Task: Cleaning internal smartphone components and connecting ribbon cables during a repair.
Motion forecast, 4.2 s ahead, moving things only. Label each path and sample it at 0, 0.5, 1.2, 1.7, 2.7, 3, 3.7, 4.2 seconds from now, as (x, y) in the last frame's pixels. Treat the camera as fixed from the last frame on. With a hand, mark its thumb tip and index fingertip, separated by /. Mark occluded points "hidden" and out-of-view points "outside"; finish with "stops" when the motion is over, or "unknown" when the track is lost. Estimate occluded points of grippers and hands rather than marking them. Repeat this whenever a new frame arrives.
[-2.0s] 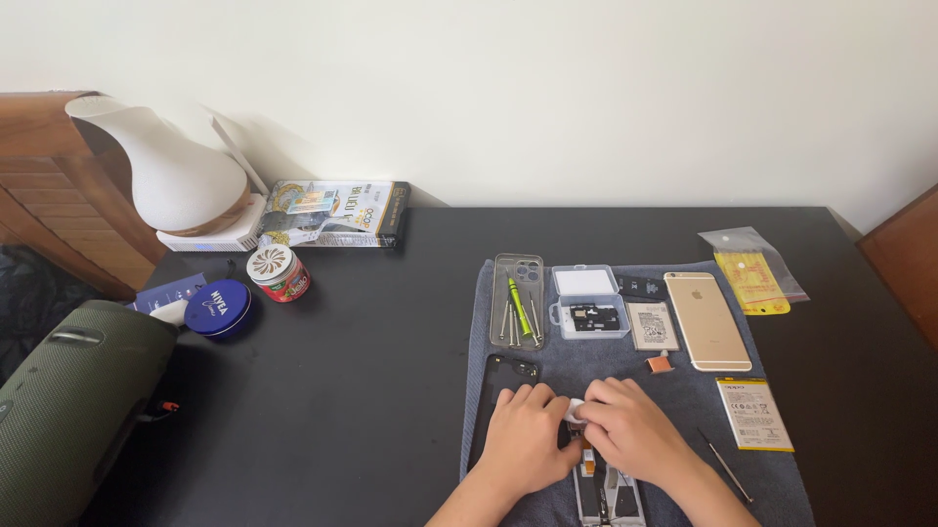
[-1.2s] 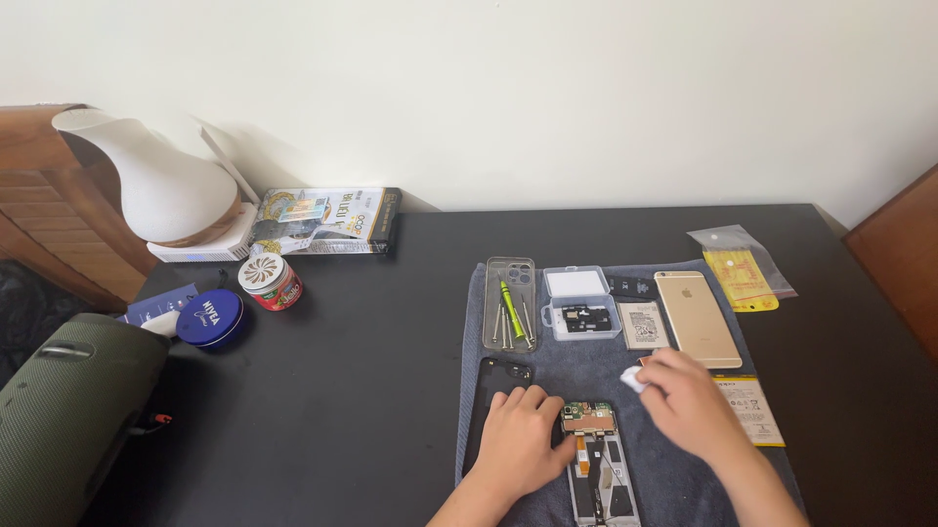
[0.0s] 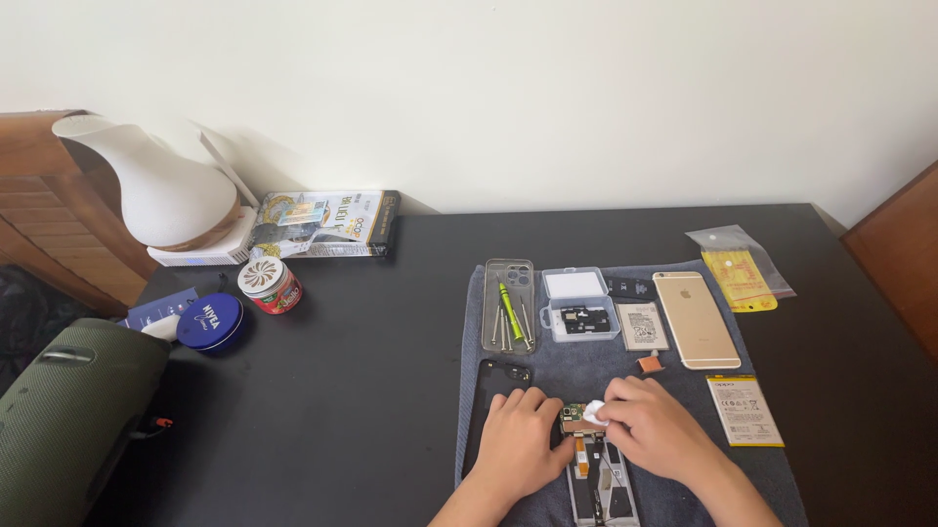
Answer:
crumpled white wipe: (594, 411) (596, 408) (592, 413) (596, 413) (591, 412) (590, 413) (588, 411) (615, 393)
right hand: (606, 418)/(608, 431) (608, 415)/(610, 429) (604, 419)/(605, 431) (610, 418)/(614, 432) (607, 419)/(609, 430) (605, 418)/(608, 432) (601, 418)/(600, 430) (631, 400)/(631, 410)

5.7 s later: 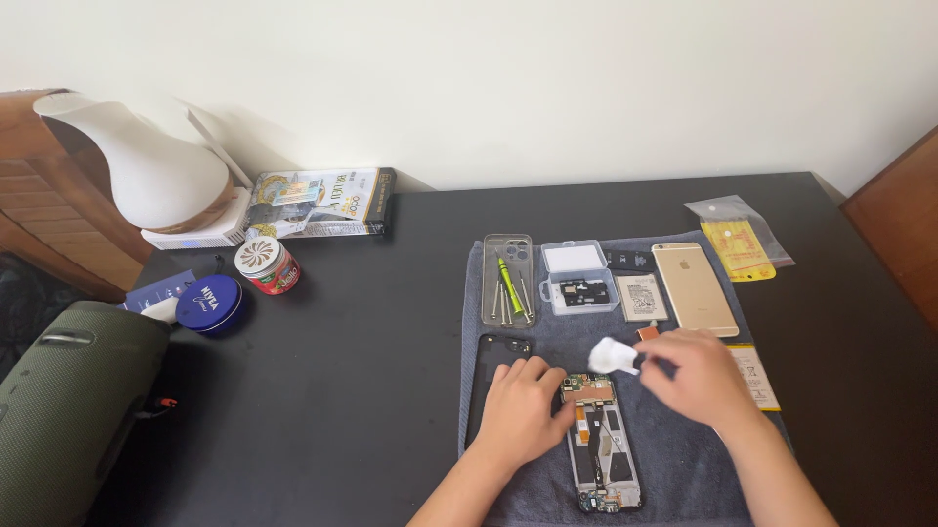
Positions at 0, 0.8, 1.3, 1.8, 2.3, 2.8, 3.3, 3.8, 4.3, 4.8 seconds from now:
black plastic speaker cover: (586, 294) (585, 290) (589, 288) (621, 349) (612, 405) (611, 404) (607, 407) (643, 387) (646, 385) hidden
left hand: (570, 401)/(560, 383) (567, 389)/(558, 386) (568, 388)/(559, 383) (570, 383)/(568, 368) (604, 423)/(605, 387) (607, 437)/(600, 401) (595, 422)/(585, 417) (580, 400)/(575, 403) (564, 401)/(563, 411) (552, 393)/(547, 409)
right hand: (651, 364)/(632, 357) (596, 289)/(591, 279) (599, 292)/(602, 292) (638, 347)/(636, 355) (624, 405)/(621, 410) (616, 409)/(619, 408) (616, 411)/(614, 414) (650, 376)/(652, 389) (665, 389)/(675, 401) (602, 423)/(607, 427)

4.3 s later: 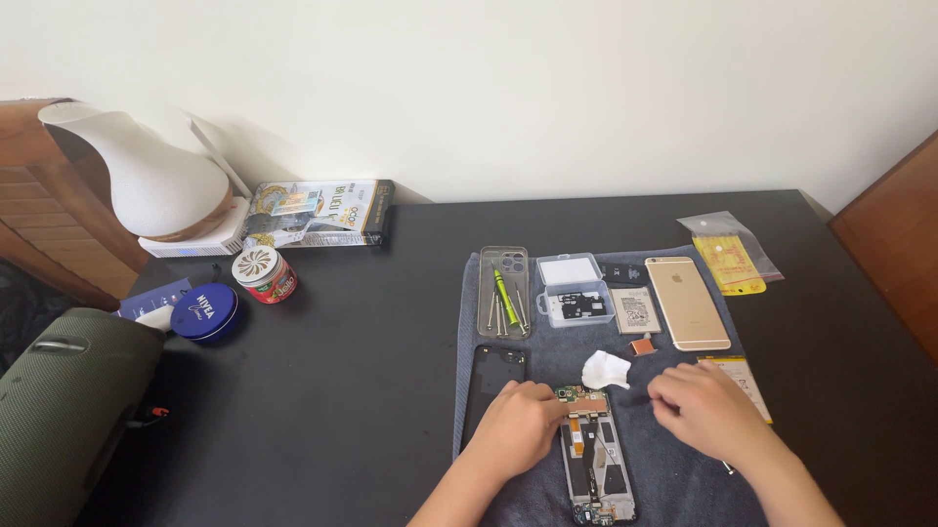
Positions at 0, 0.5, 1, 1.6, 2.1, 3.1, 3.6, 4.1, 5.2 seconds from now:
black plastic speaker cover: (640, 397) hidden hidden hidden hidden (647, 415) (613, 441) (598, 421) (605, 504)
left hand: (559, 412)/(558, 422) (547, 404)/(542, 420) (543, 403)/(544, 417) (541, 405)/(542, 414) (538, 384)/(536, 396) (535, 377)/(546, 368) (610, 453)/(612, 438) (591, 421)/(593, 401) (564, 450)/(543, 456)
right hand: (658, 400)/(669, 412) (597, 434)/(601, 438) (591, 432)/(603, 442) (593, 429)/(598, 436) (562, 375)/(566, 380) (650, 427)/(640, 412) (616, 458)/(613, 445) (606, 456)/(619, 418) (631, 514)/(629, 499)

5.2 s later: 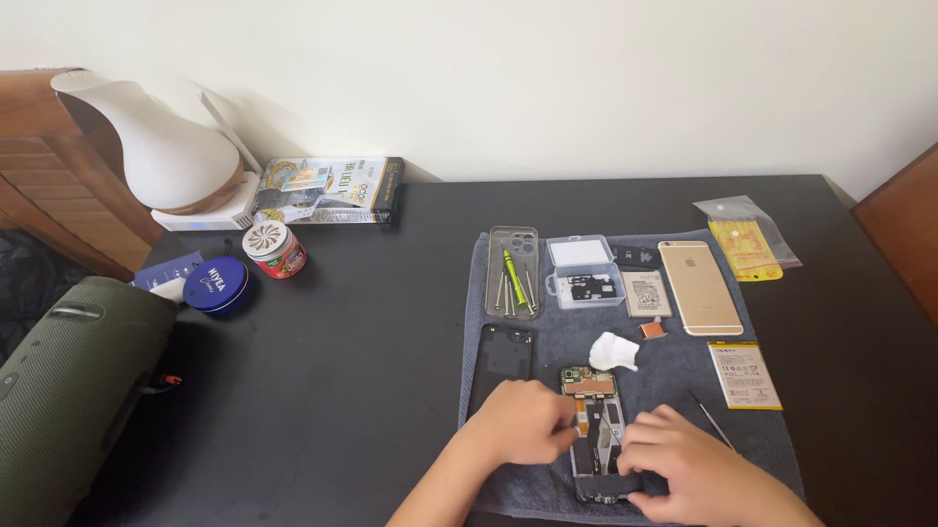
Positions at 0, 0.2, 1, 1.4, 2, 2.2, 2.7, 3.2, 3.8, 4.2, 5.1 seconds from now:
black plastic speaker cover: (605, 485) (605, 487) (609, 488) (607, 488) (601, 487) (601, 487) (600, 487) (604, 488) (603, 489) (605, 489) (611, 467)
left hand: (567, 430)/(545, 435) (572, 462)/(554, 455) (587, 491)/(573, 477) (585, 485)/(577, 483) (575, 483)/(580, 483) (575, 480)/(579, 483) (575, 479)/(575, 482) (576, 481)/(577, 480) (576, 477)/(576, 474) (583, 478)/(570, 469) (522, 371)/(529, 381)
right hand: (631, 495)/(630, 481) (628, 505)/(631, 488) (624, 509)/(630, 491) (623, 509)/(634, 498) (621, 507)/(637, 497) (622, 508)/(638, 498) (619, 490)/(635, 499) (619, 489)/(634, 498) (617, 485)/(630, 490) (627, 509)/(633, 487) (688, 386)/(685, 388)

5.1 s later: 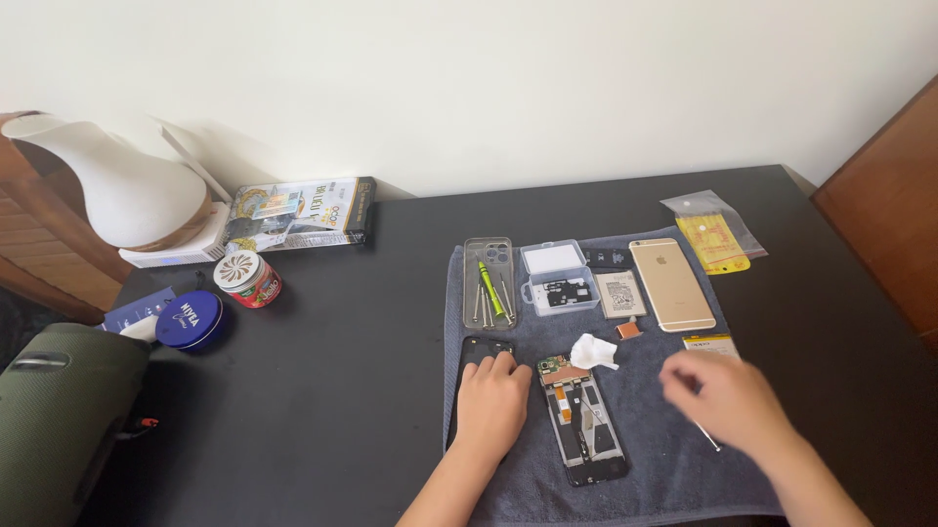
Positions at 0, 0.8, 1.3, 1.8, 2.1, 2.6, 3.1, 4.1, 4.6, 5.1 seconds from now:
thin metal screwdriver: (705, 433) (698, 423) (678, 363) (628, 399) (615, 421) (627, 403) (624, 404) (608, 421) stops
left hand: (507, 382)/(514, 391) (513, 380)/(520, 385) (527, 368)/(523, 381) (563, 398)/(569, 391) (574, 410)/(579, 404) (569, 405)/(574, 399) (564, 404)/(576, 398) (581, 418)/(582, 419) stops
right hand: (669, 384)/(666, 385) (687, 415)/(699, 422) (679, 374)/(694, 386) (633, 407)/(623, 397) (631, 421)/(619, 420) (637, 413)/(635, 415) (644, 411)/(630, 408) (640, 426)/(626, 425) (641, 426)/(626, 426) (632, 429)/(622, 431)

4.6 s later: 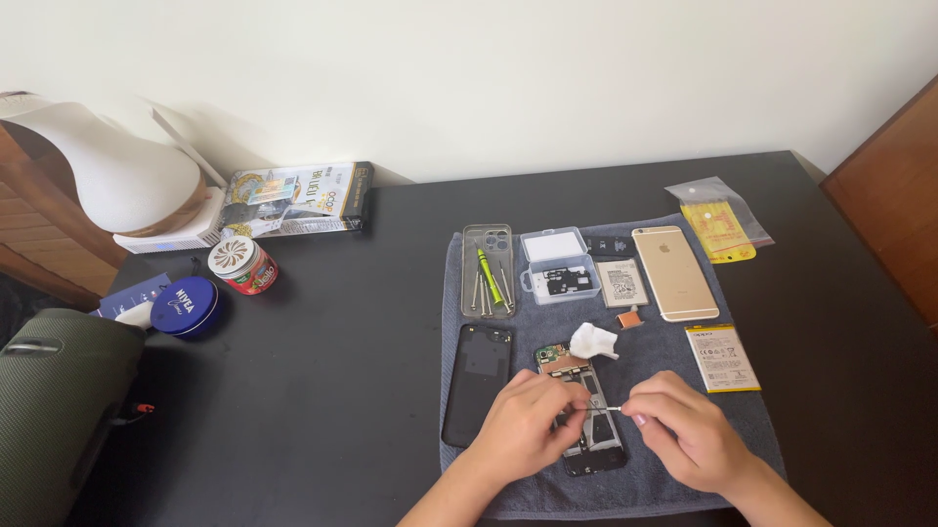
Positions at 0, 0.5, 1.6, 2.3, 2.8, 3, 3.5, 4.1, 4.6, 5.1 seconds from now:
thin metal screwdriver: (607, 408) (605, 415) (583, 422) (634, 411) (638, 410) (639, 410) (634, 413) (603, 423) (585, 429) (582, 431)
left hand: (580, 408)/(582, 407) (577, 410)/(586, 406) (569, 454)/(597, 413) (591, 428)/(599, 401) (590, 425)/(599, 400) (590, 425)/(600, 402) (588, 426)/(602, 410) (567, 453)/(602, 419) (563, 451)/(573, 433) (560, 449)/(569, 438)
right hand: (641, 414)/(626, 414) (632, 417)/(621, 419) (587, 437)/(593, 432) (656, 417)/(669, 401) (659, 415)/(672, 399) (659, 415)/(673, 397) (649, 421)/(666, 409) (608, 433)/(614, 419) (588, 436)/(590, 428) (586, 439)/(587, 431)

